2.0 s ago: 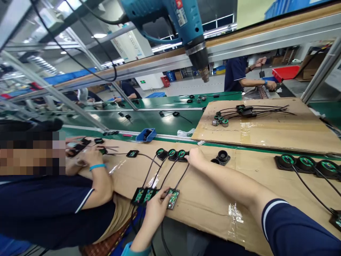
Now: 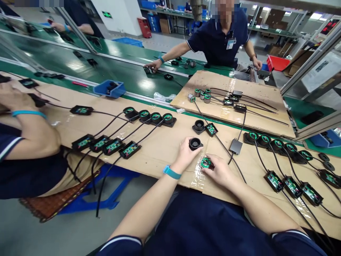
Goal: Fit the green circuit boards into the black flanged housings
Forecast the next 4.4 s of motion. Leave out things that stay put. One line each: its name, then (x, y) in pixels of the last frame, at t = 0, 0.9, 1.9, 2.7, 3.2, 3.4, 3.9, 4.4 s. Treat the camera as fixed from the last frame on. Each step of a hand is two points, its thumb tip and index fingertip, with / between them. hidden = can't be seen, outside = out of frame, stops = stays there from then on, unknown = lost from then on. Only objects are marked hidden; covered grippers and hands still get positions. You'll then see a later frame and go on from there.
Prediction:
black flanged housing: (195, 144) (205, 153) (205, 147) (203, 122) (186, 116) (183, 115) (177, 113) (174, 120)
round green circuit board with cabled box: (206, 163) (207, 151) (207, 146) (217, 121) (192, 114) (187, 113) (177, 110) (173, 118)
left hand: (201, 148)/(194, 139) (205, 155)/(208, 145) (188, 153)/(189, 135) unknown
right hand: (204, 169)/(203, 156) (204, 156)/(207, 147) (203, 151)/(206, 143) (202, 132)/(209, 112) unknown

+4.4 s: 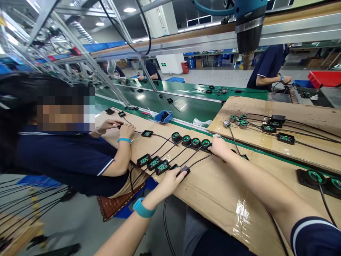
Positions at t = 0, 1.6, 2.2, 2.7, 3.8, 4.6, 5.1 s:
black flanged housing: (213, 147) (204, 143) stops
round green circuit board with cabled box: (213, 146) (204, 141) stops
black flanged housing: hidden (231, 161) (226, 168) (228, 167) (231, 172) (232, 162) (236, 159)
round green circuit board with cabled box: (226, 124) (314, 112) (242, 159) (245, 161) (232, 171) (235, 162) (239, 158)
left hand: (187, 172)/(187, 173) (237, 170)/(232, 157) (233, 176)/(228, 167) (234, 176)/(229, 165) (230, 180)/(234, 168) (222, 173)/(220, 164) (233, 177)/(230, 172)
right hand: (209, 149)/(213, 143) (293, 125)/(301, 114) (241, 170)/(244, 163) (242, 166)/(243, 158) (230, 180)/(229, 172) (234, 166)/(235, 164) (237, 164)/(239, 162)

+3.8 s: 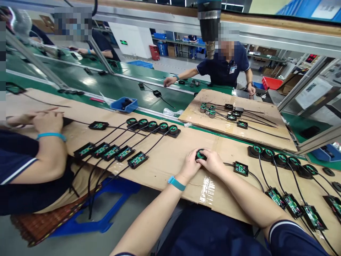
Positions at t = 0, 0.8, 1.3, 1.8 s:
black flanged housing: (201, 156) (204, 146) (208, 144) (186, 109)
round green circuit board with cabled box: (201, 154) (204, 145) (208, 143) (188, 106)
left hand: (199, 161)/(202, 150) (190, 153)/(189, 147) (200, 156)/(198, 154) (218, 149)/(213, 145)
right hand: (198, 160)/(197, 154) (201, 148)/(203, 146) (204, 147)/(206, 145) (183, 111)/(190, 111)

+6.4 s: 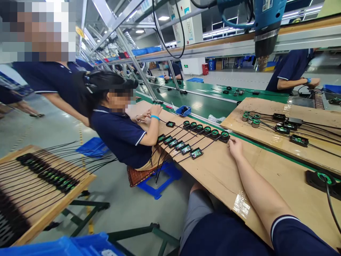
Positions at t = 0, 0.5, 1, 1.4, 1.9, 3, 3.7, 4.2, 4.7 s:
black flanged housing: hidden hidden hidden (237, 156) (227, 155) (250, 174) (253, 176) stops
black flanged housing: hidden hidden hidden (236, 147) (235, 156) stops
round green circuit board with cabled box: (256, 122) (256, 122) (256, 122) (256, 122) (257, 122) (265, 174) (258, 176) (253, 175) (252, 175)
right hand: (229, 139)/(229, 139) (232, 145)/(231, 144) (252, 149)/(250, 147) (250, 148)/(249, 145) (256, 126)/(260, 122) (260, 177)/(265, 169) (253, 180)/(259, 172) (252, 183)/(254, 172) (249, 182)/(250, 173)

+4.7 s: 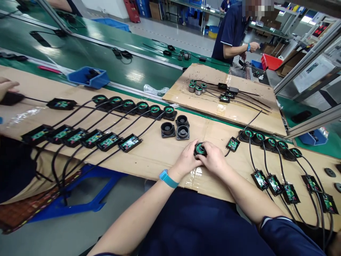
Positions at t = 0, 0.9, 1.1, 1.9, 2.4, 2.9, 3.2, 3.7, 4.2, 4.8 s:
black flanged housing: (200, 150) (204, 144) (206, 145) (214, 138) (238, 134) (245, 134) (247, 135) (254, 136) (251, 134) (251, 134)
round green circuit board with cabled box: (200, 148) (205, 142) (206, 142) (218, 136) (243, 133) (245, 133) (247, 134) (254, 135) (252, 133) (252, 133)
black housing with fitted green board and cable: (247, 135) (247, 135) (247, 135) (247, 135) (247, 135) (247, 135) (255, 138) (264, 139) stops
black housing with fitted green board and cable: (259, 138) (259, 138) (259, 138) (259, 138) (259, 138) (259, 138) (267, 142) (276, 142) stops
black housing with fitted green board and cable: (271, 143) (271, 143) (271, 143) (271, 143) (271, 143) (271, 143) (276, 147) (281, 148) (286, 147) (288, 149)
left hand: (203, 159)/(199, 139) (194, 156)/(191, 137) (199, 155)/(194, 138) (218, 142)/(216, 132) (240, 138)/(244, 128) (246, 137)/(249, 132) (251, 138)/(251, 133) (257, 140)/(259, 132) (286, 188)/(291, 179) (272, 191)/(275, 187)
right hand: (198, 155)/(199, 147) (199, 147)/(201, 141) (219, 143)/(215, 136) (245, 185)/(249, 177) (249, 185)/(256, 174) (263, 182)/(269, 174) (269, 189)/(278, 179) (277, 191)/(279, 186) (298, 197)/(293, 192) (297, 197)/(291, 193)

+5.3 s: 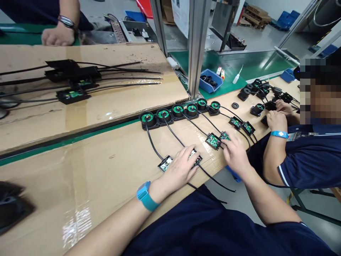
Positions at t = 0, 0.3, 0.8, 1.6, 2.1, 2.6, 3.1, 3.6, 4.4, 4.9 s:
black flanged housing: outside outside outside outside outside outside (28, 201) (36, 197) (26, 210) (35, 206)
round green circuit board with cabled box: hidden hidden hidden hidden hidden outside outside outside (70, 192) (79, 186)
left hand: (196, 166)/(202, 155) (200, 164)/(204, 150) (204, 157)/(209, 147) (180, 174)/(171, 153) (198, 156)/(193, 141) (140, 174)/(130, 156) (16, 211)/outside (38, 205)/outside (19, 218)/outside (40, 212)/outside
right hand: (222, 148)/(218, 142) (210, 173)/(213, 154) (214, 163)/(222, 142) (203, 162)/(203, 152) (208, 154)/(208, 148) (191, 161)/(189, 153) (12, 131)/(11, 119) outside (55, 212)/(46, 195) (61, 201)/(63, 192)

